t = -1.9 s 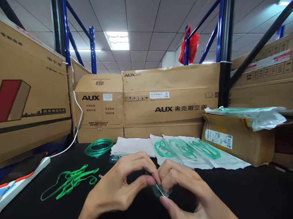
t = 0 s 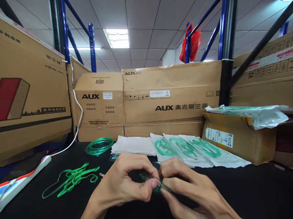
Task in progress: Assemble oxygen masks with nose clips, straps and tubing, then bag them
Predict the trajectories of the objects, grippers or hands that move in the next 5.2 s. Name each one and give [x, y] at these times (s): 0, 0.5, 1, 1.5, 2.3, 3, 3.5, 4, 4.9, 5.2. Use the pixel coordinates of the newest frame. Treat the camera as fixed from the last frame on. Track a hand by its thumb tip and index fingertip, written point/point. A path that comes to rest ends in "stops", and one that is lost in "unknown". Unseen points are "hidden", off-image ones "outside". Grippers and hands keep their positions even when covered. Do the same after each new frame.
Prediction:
clear green oxygen mask: [156, 182] [164, 180] [161, 176] [161, 173] [149, 180] [150, 182] [169, 177] [169, 174] stops
green elastic strap: [82, 173] [82, 173] [82, 173] [82, 173] [86, 172] [82, 140] [147, 170] [150, 181] [148, 175] [147, 169]
left hand: [152, 181]/[158, 185] [156, 179]/[162, 179] [155, 178]/[159, 184] [169, 183]/[166, 177] [96, 165]/[94, 169] [83, 136]/[78, 137] [148, 159]/[148, 159] [143, 178]/[147, 180] [141, 173]/[142, 175] [134, 167]/[133, 171]
right hand: [165, 187]/[160, 201] [168, 185]/[161, 184] [160, 178]/[160, 181] [165, 166]/[166, 174] [153, 189]/[145, 170] [153, 191]/[145, 173] [172, 186]/[161, 168] [159, 184]/[154, 170] [151, 184]/[149, 181] [161, 173]/[163, 177]

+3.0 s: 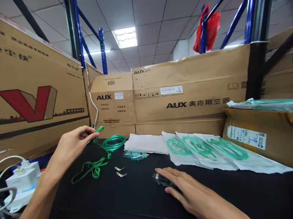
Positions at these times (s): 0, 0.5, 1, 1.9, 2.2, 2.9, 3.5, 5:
clear green oxygen mask: [163, 179] [184, 177] [184, 174] [184, 174] [184, 174] [184, 174] [186, 173] [184, 152]
green elastic strap: [99, 137] [160, 168] [164, 179] [161, 173] [160, 167] [171, 178] [163, 169] [154, 176]
left hand: [100, 134]/[96, 135] [161, 157]/[161, 158] [156, 175]/[160, 178] [154, 170]/[155, 172] [146, 164]/[146, 167] [172, 172]/[173, 174] [172, 171]/[172, 173] [168, 154]/[172, 158]
right hand: [167, 189]/[158, 170] [188, 186]/[175, 167] [173, 183]/[168, 169] [164, 182]/[162, 179] [175, 172]/[177, 176] [174, 170]/[175, 181] [174, 158]/[181, 167] [176, 155]/[172, 143]

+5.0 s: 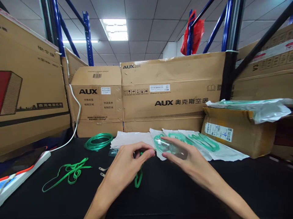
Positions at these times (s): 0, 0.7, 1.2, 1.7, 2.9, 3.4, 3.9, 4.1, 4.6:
green elastic strap: [139, 173] [138, 173] [138, 175] [138, 175] [144, 181] [149, 184] [155, 183] stops
left hand: [154, 150]/[158, 153] [155, 150]/[158, 153] [156, 151]/[159, 155] [157, 152]/[159, 156] [164, 154]/[168, 153] [165, 155]/[170, 153] [168, 157]/[169, 156] [167, 153]/[171, 150] [164, 155]/[167, 155]
right hand: [162, 150]/[158, 138] [165, 145]/[162, 134] [163, 147]/[161, 134] [161, 148]/[159, 135] [162, 151]/[160, 154] [165, 149]/[164, 154] [170, 146]/[170, 152] [167, 150]/[166, 155] [167, 149]/[167, 155]

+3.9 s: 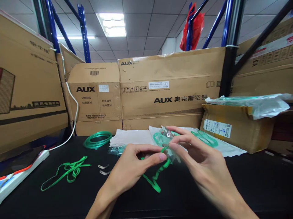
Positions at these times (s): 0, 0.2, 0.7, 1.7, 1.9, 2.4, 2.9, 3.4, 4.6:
clear green oxygen mask: [169, 144] [167, 145] [167, 145] [166, 146] [167, 146] [168, 146] [171, 147] [171, 146] [174, 148]
green elastic strap: [155, 180] [158, 182] [157, 182] [154, 186] [155, 188] [160, 189] [158, 189] [158, 187] [160, 178]
left hand: [168, 154]/[169, 152] [167, 150]/[171, 147] [164, 152]/[166, 151] [164, 152]/[169, 161] [165, 152]/[168, 157] [169, 153]/[173, 155] [170, 153]/[173, 158] [171, 153]/[173, 158] [157, 150]/[161, 153]
right hand: [169, 142]/[170, 148] [167, 147]/[165, 152] [167, 146]/[166, 152] [172, 147]/[166, 154] [172, 148]/[166, 153] [173, 149]/[167, 154] [172, 147]/[170, 148] [176, 145]/[174, 153] [163, 149]/[162, 139]

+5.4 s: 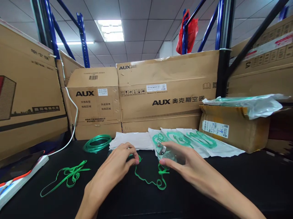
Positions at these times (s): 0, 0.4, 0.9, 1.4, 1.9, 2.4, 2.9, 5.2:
clear green oxygen mask: [168, 154] [165, 153] [164, 154] [163, 154] [160, 155] [163, 161] [164, 160] [151, 181]
green elastic strap: [155, 181] [153, 185] [152, 188] [154, 191] [150, 179] [148, 170] [151, 158] [155, 179]
left hand: [136, 161]/[137, 164] [145, 153]/[147, 159] [149, 156]/[150, 162] [148, 155]/[150, 161] [148, 153]/[150, 152] [151, 152]/[155, 152] [157, 158]/[158, 147] [154, 178]/[158, 167]
right hand: [158, 157]/[157, 147] [156, 156]/[158, 153] [158, 155]/[159, 152] [156, 156]/[158, 158] [155, 162]/[160, 150] [163, 143]/[156, 148] [160, 150]/[159, 155] unknown

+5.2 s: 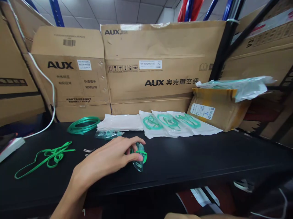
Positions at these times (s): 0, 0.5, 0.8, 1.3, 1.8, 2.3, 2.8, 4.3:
clear green oxygen mask: [139, 157] [143, 162] [143, 162] [148, 139] [151, 124] [167, 123] [159, 128] [171, 123]
green elastic strap: [143, 156] [146, 160] [146, 162] [150, 137] [140, 123] [141, 138] [137, 154] [131, 132]
left hand: [141, 155]/[147, 145] [144, 154]/[150, 143] [145, 155]/[150, 145] [147, 136]/[154, 125] [140, 130]/[145, 131] [123, 148]/[123, 146] [130, 135]/[130, 140] [122, 119]/[125, 120]

